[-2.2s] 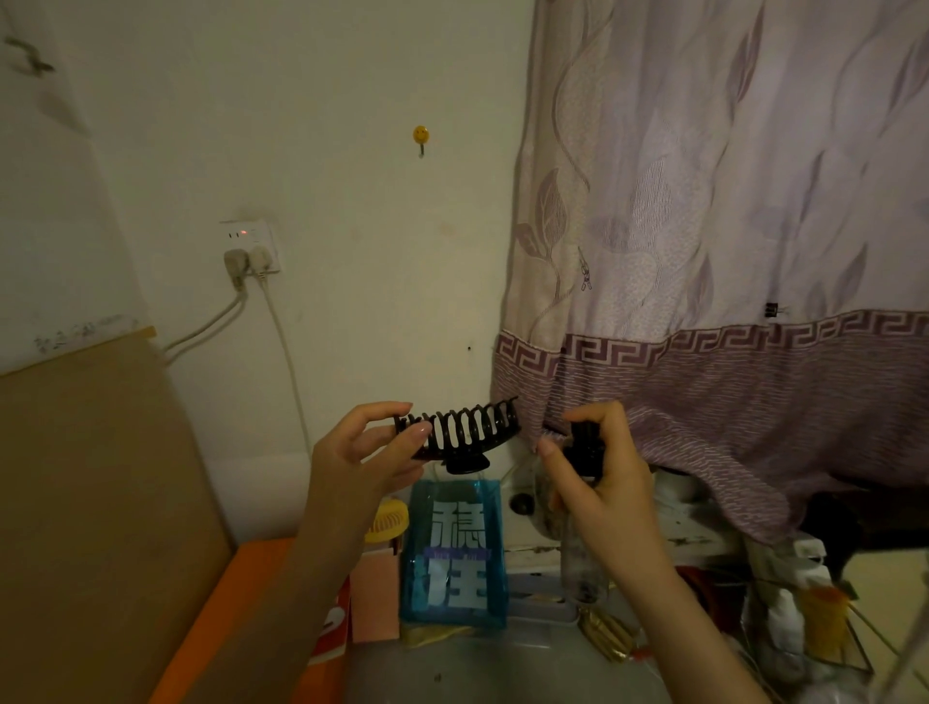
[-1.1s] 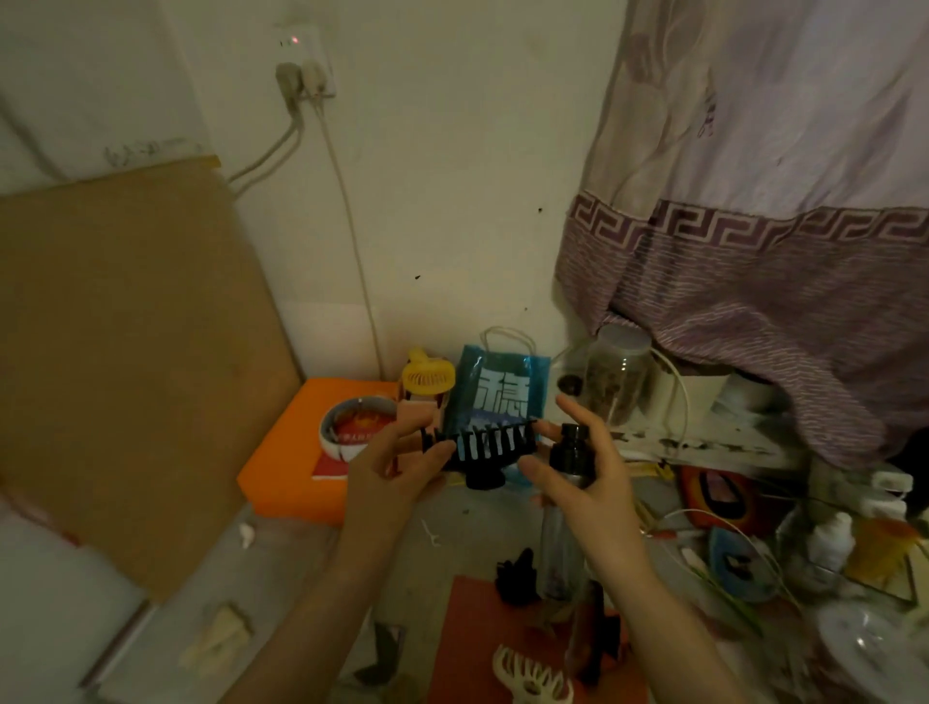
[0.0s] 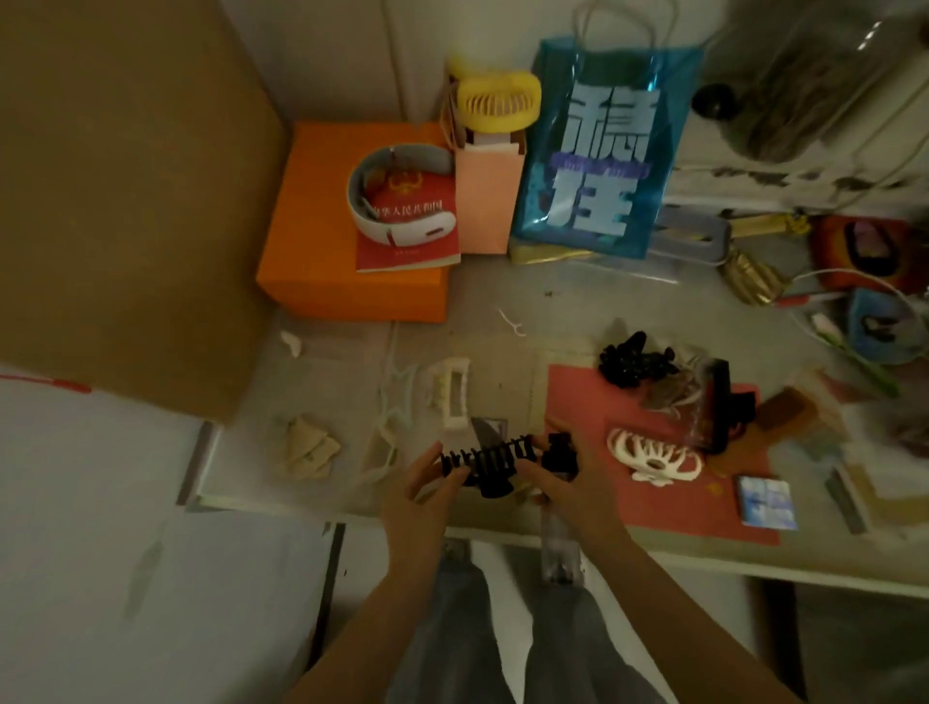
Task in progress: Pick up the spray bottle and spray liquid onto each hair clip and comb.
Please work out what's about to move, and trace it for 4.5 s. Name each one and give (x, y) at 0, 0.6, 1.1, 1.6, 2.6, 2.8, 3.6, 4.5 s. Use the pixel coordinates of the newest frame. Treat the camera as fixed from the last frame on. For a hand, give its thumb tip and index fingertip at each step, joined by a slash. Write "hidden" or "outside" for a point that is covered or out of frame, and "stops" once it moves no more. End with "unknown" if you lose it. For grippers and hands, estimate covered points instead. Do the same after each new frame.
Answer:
clear spray bottle with black pump: (560, 508) (503, 521) (502, 521) (519, 519) (765, 499) (789, 500) (788, 523) (795, 504)
large black claw hair clip: (489, 463) (455, 471) stops
cream claw hair clip with flower grip: (653, 457) (653, 457) (653, 457) (653, 457) (653, 457) (653, 457) (649, 459) (672, 425)
left hand: (463, 469)/(440, 442) (428, 475)/(418, 452) (418, 470)/(408, 452) (401, 469)/(391, 454) (650, 468)/(610, 450) (673, 466)/(629, 453) (665, 473)/(614, 447) (684, 455)/(639, 409)
right hand: (520, 462)/(543, 421) (476, 478)/(502, 437) (472, 479)/(500, 432) (489, 469)/(520, 426) (716, 450)/(732, 403) (732, 454)/(748, 406) (743, 470)/(756, 426) (744, 446)/(766, 399)

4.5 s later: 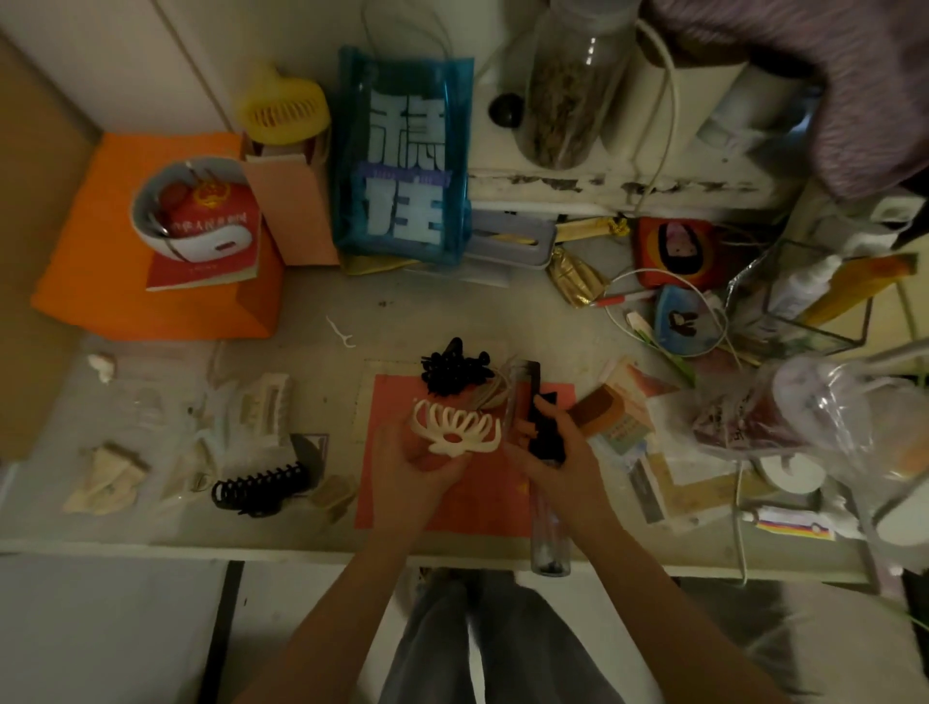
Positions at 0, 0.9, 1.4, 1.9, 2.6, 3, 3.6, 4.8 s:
clear spray bottle with black pump: (549, 499) (589, 197) hidden hidden hidden hidden hidden hidden
cream claw hair clip with flower grip: (456, 428) (433, 25) hidden hidden hidden hidden hidden hidden
left hand: (465, 457)/(427, 415) (464, 118)/outside unknown
right hand: (507, 446)/(532, 398) (504, 73)/outside unknown

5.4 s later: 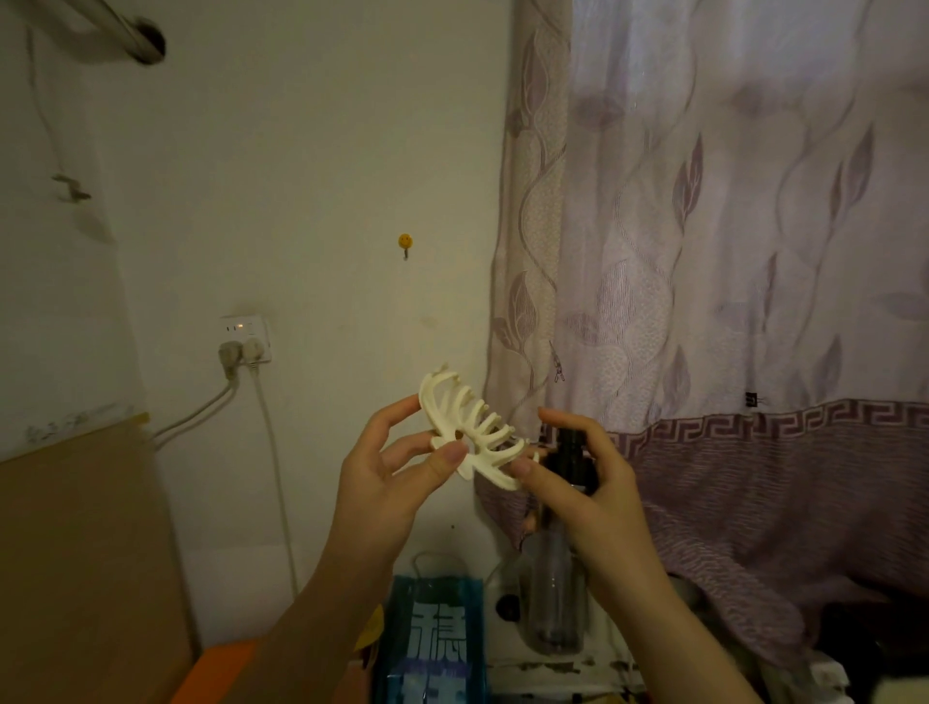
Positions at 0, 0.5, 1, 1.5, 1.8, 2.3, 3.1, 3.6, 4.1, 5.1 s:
clear spray bottle with black pump: (562, 541) (577, 528) (584, 527) (580, 531) (589, 522) (595, 529) (587, 553) (595, 572) (579, 657) outside
cream claw hair clip with flower grip: (472, 431) (481, 448) (485, 464) (495, 472) (496, 486) (468, 446) (475, 450) (493, 517) (478, 619) outside
left hand: (465, 454)/(437, 396) (483, 483)/(448, 383) (459, 441)/(457, 419) (462, 460)/(465, 433) (470, 481)/(478, 446) (440, 461)/(434, 423) (449, 470)/(440, 429) (464, 529)/(463, 490) (456, 621)/(451, 581) outside
right hand: (512, 469)/(529, 414) (534, 457)/(553, 417) (545, 454)/(562, 406) (541, 468)/(551, 405) (556, 450)/(570, 388) (563, 459)/(599, 423) (557, 461)/(582, 466) (549, 501)/(577, 427) (524, 592)/(536, 528) outside

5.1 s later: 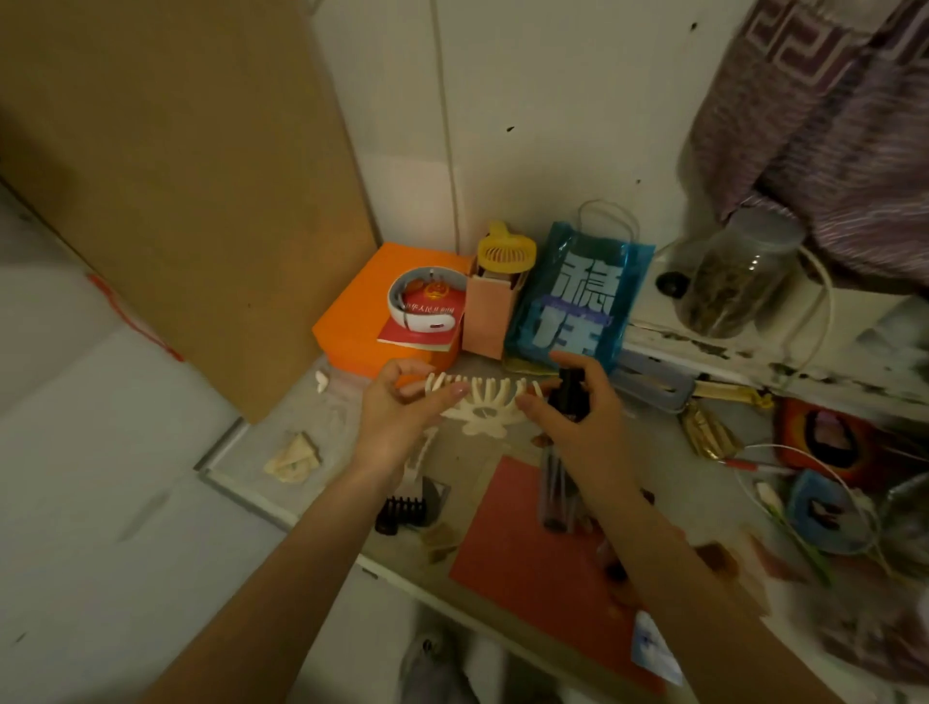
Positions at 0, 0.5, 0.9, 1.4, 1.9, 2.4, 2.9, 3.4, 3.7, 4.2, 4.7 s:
clear spray bottle with black pump: (563, 451) (477, 429) (479, 450) (477, 453) (477, 457) (490, 461) (589, 509) (661, 525) (661, 524) (660, 525) (658, 533)
cream claw hair clip with flower grip: (483, 402) (442, 384) (464, 412) (462, 419) stops
left hand: (461, 389)/(434, 375) (430, 363)/(419, 356) (443, 393)/(443, 383) (440, 407)/(444, 403) (437, 411)/(440, 399) (440, 399)/(442, 385) (518, 437)/(520, 407) (577, 473)/(566, 432) (575, 486)/(565, 443) (569, 474)/(562, 450) (561, 469)/(560, 457)
right hand: (520, 394)/(544, 357) (463, 382)/(491, 364) (479, 410)/(504, 398) (475, 419)/(495, 405) (471, 426)/(495, 407) (487, 418)/(518, 405) (580, 459)/(613, 442) (633, 473)/(656, 451) (633, 475)/(656, 455) (633, 478)/(656, 459) (634, 483)/(656, 466)

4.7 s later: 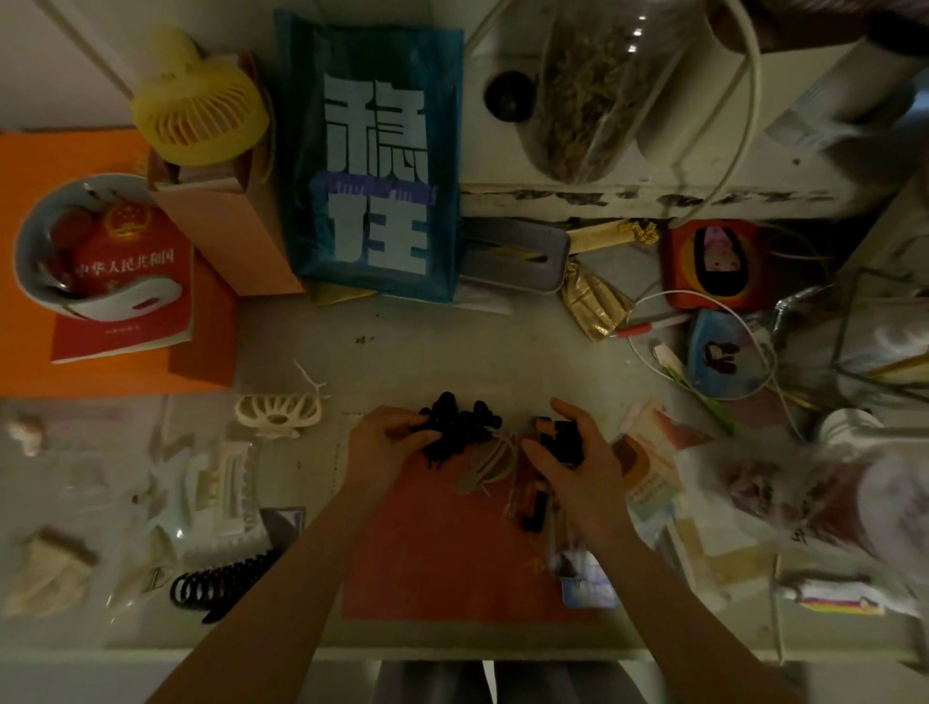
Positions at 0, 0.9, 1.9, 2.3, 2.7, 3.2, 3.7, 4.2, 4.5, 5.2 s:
left hand: (435, 431)/(429, 414) (414, 411)/(418, 412) unknown
right hand: (526, 443)/(547, 401) (522, 431)/(549, 376) unknown

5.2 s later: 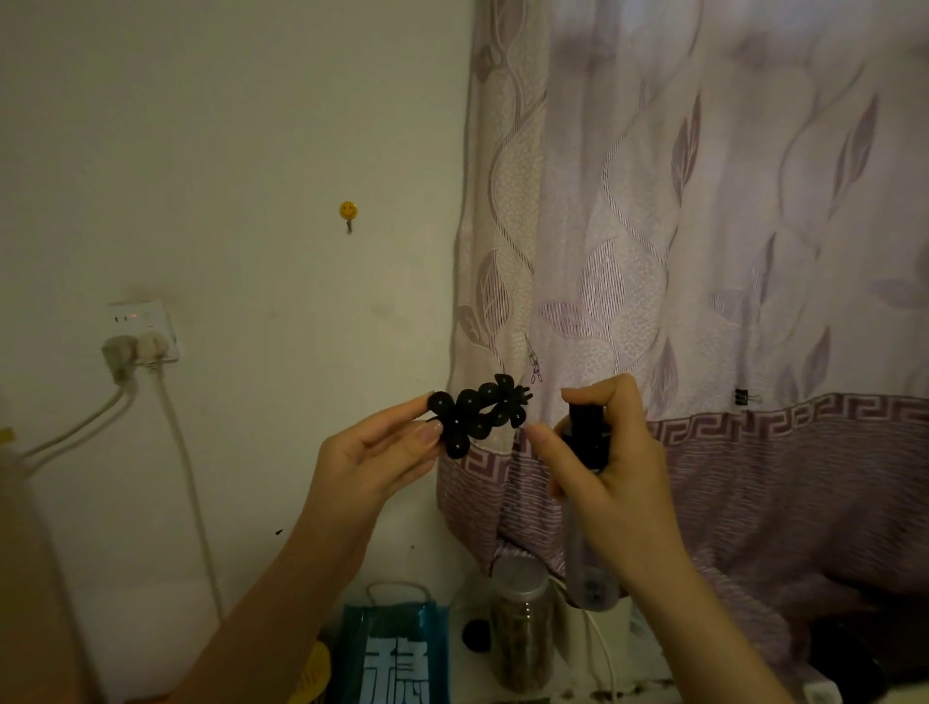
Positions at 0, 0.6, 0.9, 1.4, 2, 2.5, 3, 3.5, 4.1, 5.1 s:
clear spray bottle with black pump: (589, 507) (614, 517) (637, 518) (630, 533) (609, 598) (574, 702) outside outside outside outside
black flower-shaped hair clip: (478, 412) (488, 426) (491, 433) (495, 441) (495, 522) (482, 624) outside outside outside outside
left hand: (431, 436)/(435, 394) (442, 448)/(444, 406) (441, 454)/(447, 413) (443, 459)/(451, 420) (438, 530)/(451, 489) (423, 638)/(432, 598) outside outside outside outside
right hand: (531, 431)/(564, 410) (573, 435)/(602, 415) (608, 433)/(635, 416) (600, 444)/(621, 437) (566, 526)/(582, 456) (513, 645)/(537, 555) outside/(483, 679) outside outside outside

